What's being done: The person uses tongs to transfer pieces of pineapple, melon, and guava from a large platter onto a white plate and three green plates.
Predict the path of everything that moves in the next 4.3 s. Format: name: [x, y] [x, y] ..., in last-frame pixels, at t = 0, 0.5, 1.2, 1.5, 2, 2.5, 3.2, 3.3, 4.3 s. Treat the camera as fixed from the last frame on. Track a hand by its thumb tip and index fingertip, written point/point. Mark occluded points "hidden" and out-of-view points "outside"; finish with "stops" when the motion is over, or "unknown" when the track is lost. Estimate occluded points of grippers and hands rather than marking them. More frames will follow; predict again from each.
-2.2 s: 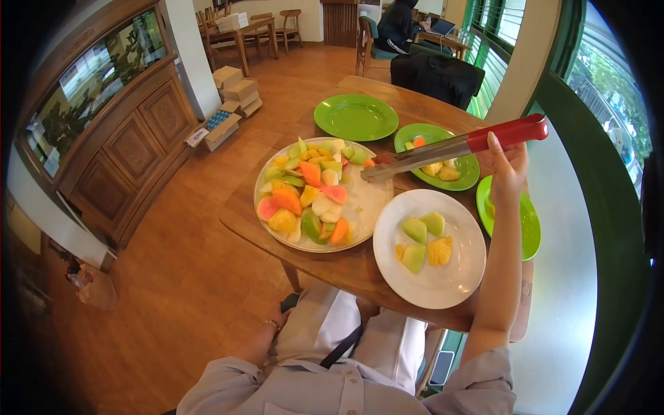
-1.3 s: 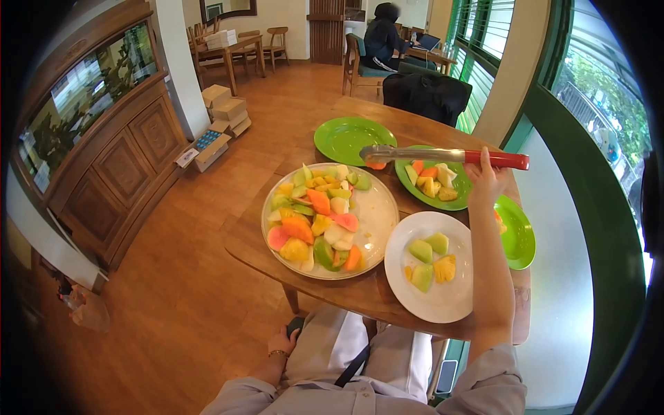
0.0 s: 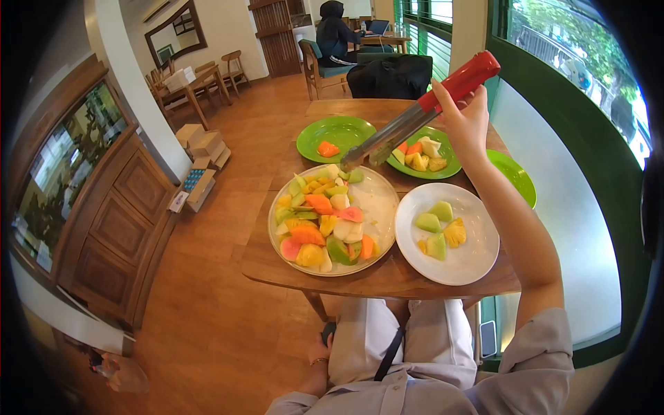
red-handled metal tongs: [420, 112] [402, 116] [415, 120] [420, 121] [394, 108] [424, 110] [437, 131] [435, 120] [406, 112]
pale green melon chunk: [356, 176] [357, 175] [381, 196] [381, 196] [381, 196] [381, 196] [384, 194] [382, 184] hidden
small green fruit piece: [344, 175] [351, 175] [361, 174] [365, 173] [344, 145] [339, 150] hidden hidden hidden
right hand: [435, 83]/[457, 87] [414, 88]/[444, 92] [425, 91]/[444, 93] [432, 91]/[449, 90] [405, 83]/[429, 88] [449, 77]/[463, 73] [449, 102]/[462, 91] [448, 89]/[463, 84] [427, 74]/[444, 77]

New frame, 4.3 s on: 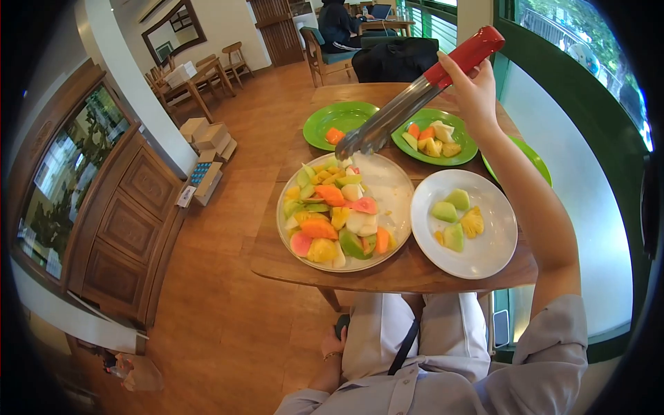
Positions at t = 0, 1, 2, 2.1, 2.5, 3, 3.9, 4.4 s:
red-handled metal tongs: [420, 94] [402, 119] [431, 118] [432, 111] [416, 100] [412, 85] [426, 132] [436, 145]
pink guava piece: hidden hidden [350, 153] [349, 140] [342, 134] [341, 139] stops
small white fruit chunk: hidden [342, 162] [348, 136] [348, 134] [350, 125] [355, 121] stops
right hand: [442, 54]/[459, 57] [434, 86]/[443, 88] [466, 92]/[475, 95] [466, 88]/[475, 92] [437, 77]/[454, 84] [433, 60]/[452, 65] [469, 96]/[474, 101] [478, 111]/[482, 113]

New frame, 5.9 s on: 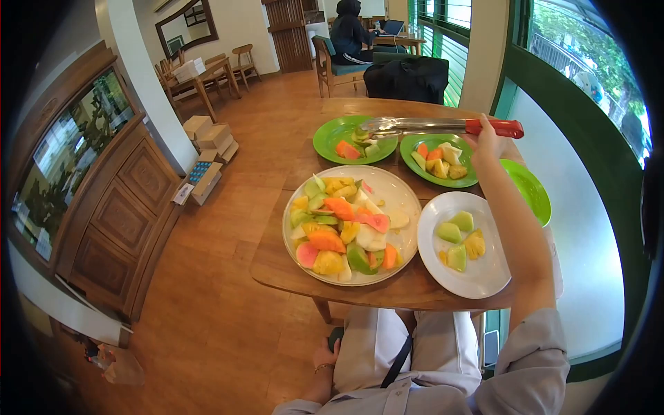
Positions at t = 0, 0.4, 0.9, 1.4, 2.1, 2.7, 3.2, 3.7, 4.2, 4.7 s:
red-handled metal tongs: [441, 127] [416, 118] [431, 118] [433, 152] [436, 161] [446, 137] [416, 118] [417, 125] [401, 150] [408, 160]
white fruit wedge: hidden hidden hidden [362, 197] [364, 195] [367, 155] [353, 134] stops
right hand: [478, 113]/[487, 119] [443, 100]/[464, 110] [478, 93]/[489, 99] [480, 120]/[481, 123] [476, 129]/[479, 133] [486, 120]/[490, 126] [443, 102]/[463, 117] [462, 96]/[470, 100] [449, 122]/[451, 123] [451, 133]/[454, 137]

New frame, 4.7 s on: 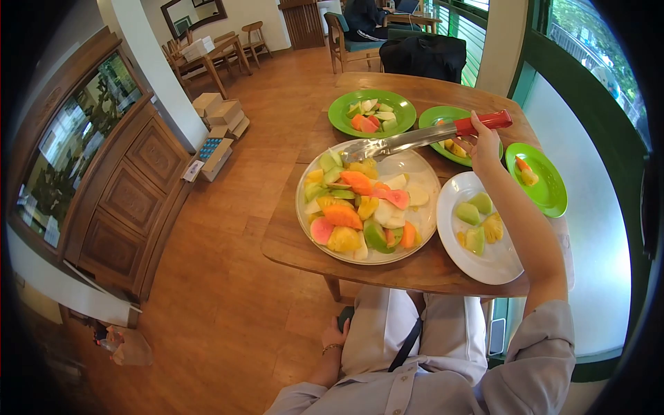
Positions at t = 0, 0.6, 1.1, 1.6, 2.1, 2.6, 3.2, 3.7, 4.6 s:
red-handled metal tongs: [428, 136] [455, 132] [524, 134] [505, 123] [450, 133] [444, 146] [453, 151] [468, 127] [444, 91]
small yellow pineapple piece: [355, 165] [364, 140] [451, 114] [452, 118] stops
yellow pineapple chunk: hidden [364, 169] [364, 169] [364, 169] [364, 169] [373, 164] [384, 156] [395, 128] [394, 114]
yellow pineapple wedge: [368, 166] [368, 166] [368, 166] [368, 166] hidden hidden [397, 149] [392, 159] [392, 159]
orange papaya slice: [357, 182] [357, 182] [357, 182] [357, 182] [357, 182] [366, 178] [371, 172] [368, 167] [368, 167]
right hand: [473, 111]/[475, 115] [500, 116]/[502, 120] [561, 131]/[560, 138] [554, 115]/[555, 122] [504, 109]/[504, 110] [492, 121]/[493, 124] [496, 131]/[498, 138] [511, 114]/[515, 121] [470, 73]/[487, 81]

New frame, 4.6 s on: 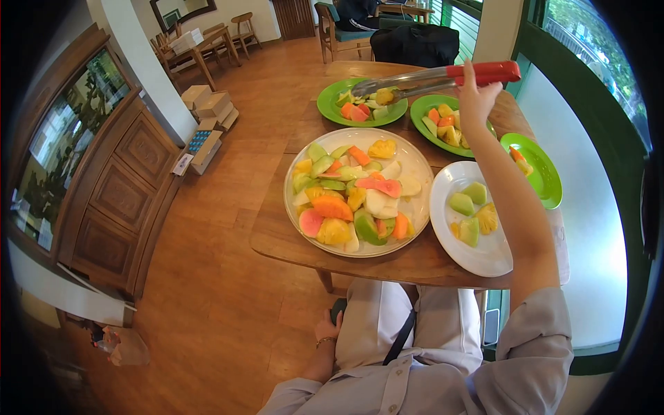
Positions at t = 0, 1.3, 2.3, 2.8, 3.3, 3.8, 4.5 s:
red-handled metal tongs: [437, 79] [474, 115] [440, 113] [448, 116] [523, 117] [538, 121] [538, 104]
yellow pineapple wedge: [382, 149] [382, 149] [358, 136] [362, 132] [459, 95] [487, 125] [471, 119]
orange papaya slice: [358, 156] [358, 156] [359, 157] [371, 155] [451, 114] [478, 130] [477, 133]
right hand: [465, 60]/[482, 69] [528, 87]/[532, 93] [480, 86]/[488, 85] [485, 89]/[495, 90] [562, 113]/[567, 121] [566, 107]/[578, 116] [568, 99]/[584, 105]

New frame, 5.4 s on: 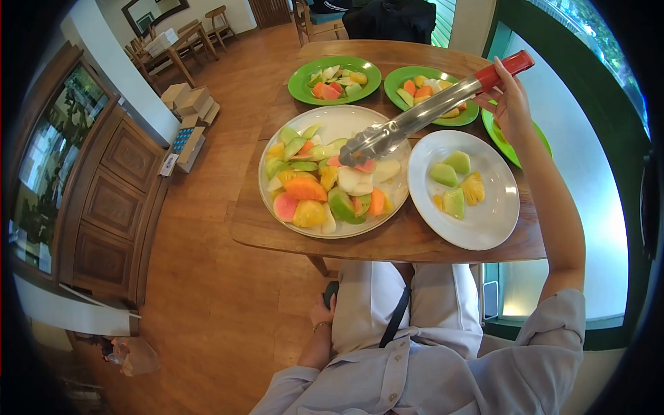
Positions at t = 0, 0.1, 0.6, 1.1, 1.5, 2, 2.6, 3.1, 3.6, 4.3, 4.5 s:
red-handled metal tongs: [438, 106] [435, 107] [415, 111] [412, 111] [429, 111] [464, 104] [560, 144] [589, 146] [542, 147] [506, 280] [497, 295]
white fruit chunk: hidden hidden hidden [353, 146] [364, 144] [379, 133] [496, 132] [533, 159] stops
right hand: [497, 61]/[491, 65] [493, 65]/[489, 69] [467, 77]/[467, 85] [460, 78]/[465, 82] [472, 83]/[479, 91] [512, 90]/[516, 94] [595, 148]/[595, 155] [616, 147]/[626, 154] [618, 155]/[614, 138] [523, 370]/[612, 301] [512, 374]/[603, 329]

